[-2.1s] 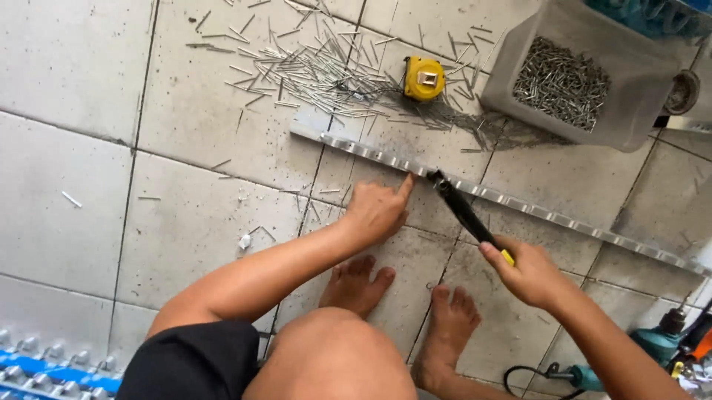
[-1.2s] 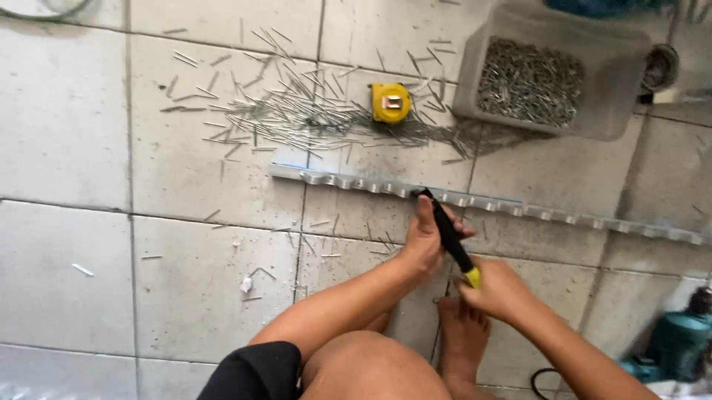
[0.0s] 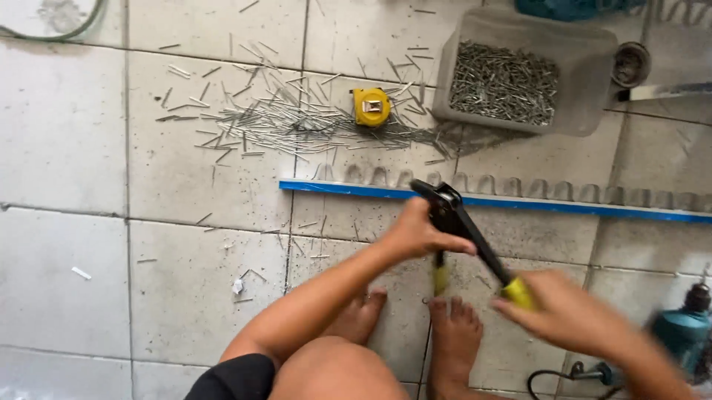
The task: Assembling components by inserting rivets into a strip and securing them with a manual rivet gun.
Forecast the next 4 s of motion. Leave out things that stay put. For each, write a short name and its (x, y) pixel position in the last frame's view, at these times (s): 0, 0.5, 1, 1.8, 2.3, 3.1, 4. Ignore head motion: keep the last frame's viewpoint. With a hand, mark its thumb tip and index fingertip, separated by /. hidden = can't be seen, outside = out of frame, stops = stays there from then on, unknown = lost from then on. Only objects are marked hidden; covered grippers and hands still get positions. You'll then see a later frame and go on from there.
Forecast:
black rivet gun with yellow grips: (458, 231) (407, 261) (442, 245) (451, 208) (470, 215) (448, 211) (442, 221)
long toothed metal strip with blue side: (495, 198) (495, 198) (495, 198) (495, 198) (479, 194) (464, 188) (494, 185)
small silver rivet: hidden hidden (455, 196) (433, 177) (424, 170) hidden hidden
left hand: (468, 244)/(455, 223) (395, 278)/(383, 251) (433, 244)/(418, 239) (486, 214)/(436, 206) (375, 190)/(373, 155) (381, 175)/(381, 172) (417, 173)/(445, 201)
right hand: (496, 302)/(505, 302) (470, 47)/(471, 41) (458, 199)/(452, 199) (430, 276)/(428, 253) (482, 261)/(466, 256) (474, 236)/(486, 261) (447, 268)/(459, 263)

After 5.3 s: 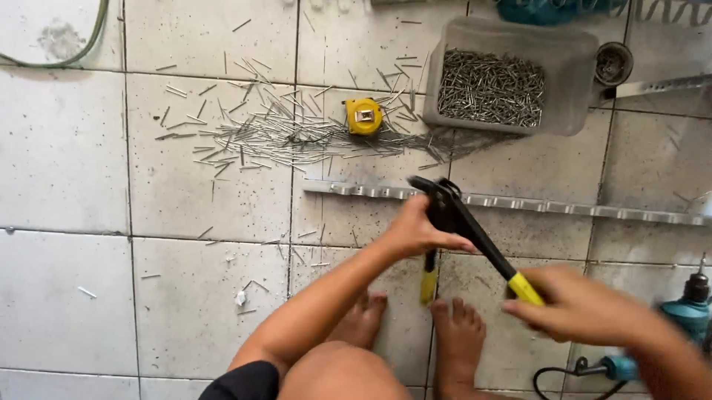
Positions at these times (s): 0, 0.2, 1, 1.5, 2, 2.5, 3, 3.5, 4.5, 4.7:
black rivet gun with yellow grips: (456, 231) (433, 223) (439, 257) (449, 263) (440, 224) (431, 228) (444, 217) (435, 224) (461, 233) (464, 236)
long toothed metal strip with blue side: (512, 204) (512, 204) (512, 204) (512, 204) (512, 204) (489, 197) (501, 202) (519, 206) stops
small silver rivet: hidden hidden hidden (462, 222) (414, 199) (385, 184) hidden hidden hidden hidden
left hand: (468, 252)/(454, 223) (446, 256)/(426, 225) (432, 284)/(413, 249) (430, 282)/(433, 251) (450, 210)/(447, 208) (385, 218)/(375, 192) (393, 224)/(380, 194) (402, 190)/(433, 207) (432, 192)/(459, 212) (431, 190)/(460, 210)
right hand: (514, 314)/(513, 311) (505, 179)/(503, 178) (496, 108)/(491, 90) (465, 217)/(460, 219) (481, 268)/(455, 229) (425, 274)/(438, 277) (468, 244)/(472, 242) (454, 275)/(464, 263) (482, 295)/(483, 265) (467, 282)/(479, 271)

